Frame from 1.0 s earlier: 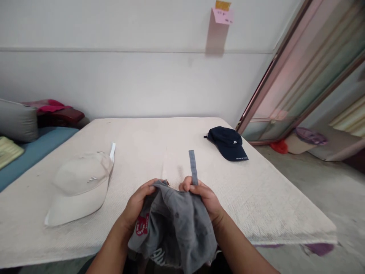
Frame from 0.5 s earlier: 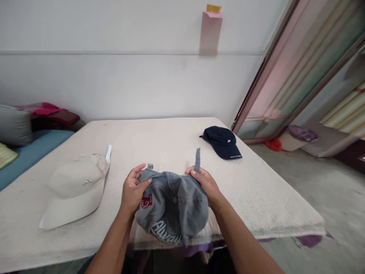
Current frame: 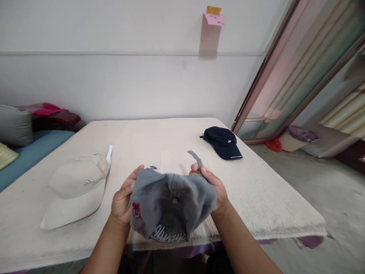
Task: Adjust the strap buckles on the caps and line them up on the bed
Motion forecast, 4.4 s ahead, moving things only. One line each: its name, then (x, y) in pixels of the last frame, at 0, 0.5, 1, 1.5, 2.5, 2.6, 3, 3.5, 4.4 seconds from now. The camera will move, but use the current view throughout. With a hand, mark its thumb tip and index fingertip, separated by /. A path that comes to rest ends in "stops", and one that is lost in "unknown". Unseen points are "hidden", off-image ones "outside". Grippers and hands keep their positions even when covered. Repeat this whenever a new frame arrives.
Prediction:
gray baseball cap with Always lettering: (172, 205) (177, 214) (175, 205) (163, 223) (168, 212) (168, 213) (167, 217) (166, 219) (166, 221)
left hand: (141, 182)/(143, 169) (157, 184)/(159, 181) (155, 176)/(156, 179) unknown
right hand: (201, 168)/(196, 171) (200, 170)/(195, 170) (188, 168)/(186, 169) (188, 169)/(187, 173) (189, 162)/(190, 159) (188, 163)/(188, 161) (168, 168)/(171, 173) (165, 170)/(168, 178) (167, 174)/(168, 180)

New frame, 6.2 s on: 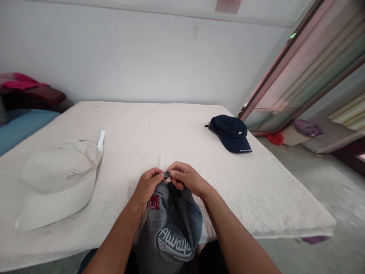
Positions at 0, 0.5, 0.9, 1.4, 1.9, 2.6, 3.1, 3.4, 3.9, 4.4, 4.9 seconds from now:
left hand: (167, 174)/(165, 178) (166, 178)/(167, 177) (168, 179)/(168, 179) (169, 180)/(167, 182) (172, 180)/(171, 178) (172, 179)/(171, 177) (173, 180)/(173, 178) (174, 181)/(174, 177) (174, 182)/(173, 181) (173, 180)/(172, 179) (171, 178)/(168, 179)
right hand: (170, 172)/(169, 175) (169, 178)/(167, 174) (172, 175)/(173, 172) (176, 169)/(177, 168) (175, 172)/(176, 171) (177, 168)/(177, 165) (177, 167)/(178, 170) (179, 166)/(179, 168) (179, 167)/(179, 169) (182, 167)/(181, 169) (175, 173)/(177, 172)

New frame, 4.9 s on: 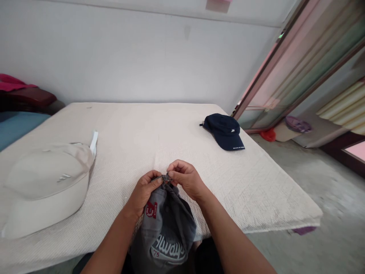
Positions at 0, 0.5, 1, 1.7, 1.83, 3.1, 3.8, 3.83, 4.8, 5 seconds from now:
right hand: (168, 173)/(169, 171) (168, 178)/(168, 177) (168, 176)/(169, 175) (169, 173)/(170, 172) (169, 173)/(170, 171) (171, 177)/(172, 178) stops

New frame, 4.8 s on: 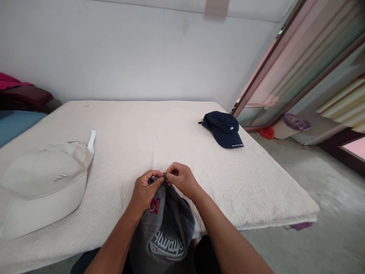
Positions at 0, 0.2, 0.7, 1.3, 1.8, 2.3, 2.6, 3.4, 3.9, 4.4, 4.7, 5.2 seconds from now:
gray baseball cap with Always lettering: (163, 230) (163, 230) (163, 231) (163, 231) (163, 232) (163, 233) (163, 233) (163, 233) (163, 232) (165, 233) (165, 236) (166, 237)
left hand: (164, 177)/(163, 176) (164, 177)/(164, 176) (163, 177)/(163, 176) (165, 179)/(166, 179) (165, 180)/(166, 180) (163, 182)/(162, 183) (162, 183)/(161, 184) (162, 182)/(162, 184) (158, 181)/(155, 185) (160, 181)/(163, 182) (162, 191)/(163, 190) (161, 195)/(164, 194)
right hand: (168, 176)/(168, 177) (168, 176)/(168, 177) (165, 177)/(168, 176) (170, 180)/(171, 179) (169, 182)/(169, 180) (166, 182)/(165, 179) (167, 186)/(163, 179) (167, 186)/(164, 180) (166, 179)/(168, 173) (167, 183)/(167, 176) (171, 182)/(170, 178) (174, 181)/(173, 176)

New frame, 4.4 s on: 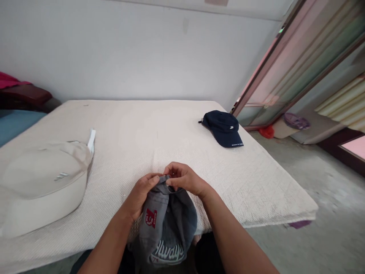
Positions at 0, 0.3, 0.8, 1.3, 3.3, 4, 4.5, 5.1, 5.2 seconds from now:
gray baseball cap with Always lettering: (165, 231) (166, 234) (166, 234) (161, 223) (166, 228) (177, 208) (178, 208) (177, 214) (165, 205)
left hand: (160, 180)/(163, 181) (162, 189)/(164, 189) (162, 194)/(164, 193) (150, 174)/(154, 179) unknown
right hand: (167, 182)/(167, 175) (172, 181)/(170, 176) (174, 179)/(173, 175) (171, 176)/(171, 180) (177, 166)/(177, 171) (192, 152)/(189, 155) (190, 152)/(185, 153) (186, 152)/(181, 156) (186, 154)/(181, 157)

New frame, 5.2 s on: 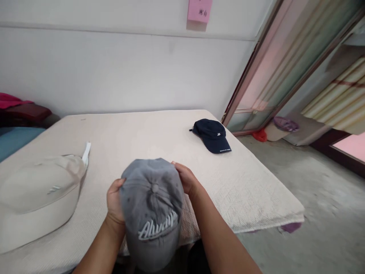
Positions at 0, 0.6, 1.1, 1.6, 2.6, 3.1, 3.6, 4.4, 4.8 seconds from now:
gray baseball cap with Always lettering: (152, 213) (132, 191) (163, 151) (179, 122) (183, 138) stops
beige baseball cap: (39, 199) (39, 199) (39, 199) (39, 199) (39, 199) (39, 199) (39, 199) (39, 177) (126, 169)
left hand: (125, 180)/(129, 179) (97, 174)/(101, 165) (131, 169)/(140, 167) (133, 173)/(139, 170) (117, 185)/(115, 183) (17, 256)/(15, 255) (4, 257)/outside (38, 218)/(23, 218) (124, 211)/(117, 205)
right hand: (172, 162)/(168, 166) (166, 195)/(162, 189) (182, 155)/(182, 152) (193, 133)/(195, 132) (193, 162)/(197, 160) (180, 178)/(179, 175) (180, 178)/(178, 175) (179, 178)/(176, 176) (170, 166)/(158, 174)

